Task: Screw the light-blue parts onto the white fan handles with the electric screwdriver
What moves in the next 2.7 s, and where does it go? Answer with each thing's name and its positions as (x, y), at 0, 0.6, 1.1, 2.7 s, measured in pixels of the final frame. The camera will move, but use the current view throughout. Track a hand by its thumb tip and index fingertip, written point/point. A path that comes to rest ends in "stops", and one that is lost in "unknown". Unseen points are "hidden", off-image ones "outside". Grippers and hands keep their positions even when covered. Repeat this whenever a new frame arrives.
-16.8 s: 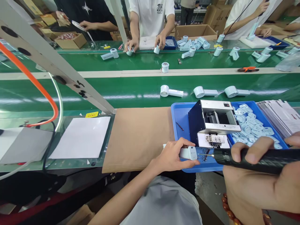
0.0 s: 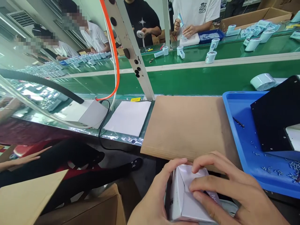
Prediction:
white printed fan box: (191, 195) (190, 191) (193, 191) (177, 111)
left hand: outside/(182, 165) outside/(179, 164) outside/(187, 171) (183, 117)/(154, 99)
right hand: (197, 187)/(195, 193) (182, 201)/(183, 185) (199, 203)/(203, 184) (192, 183)/(188, 191)

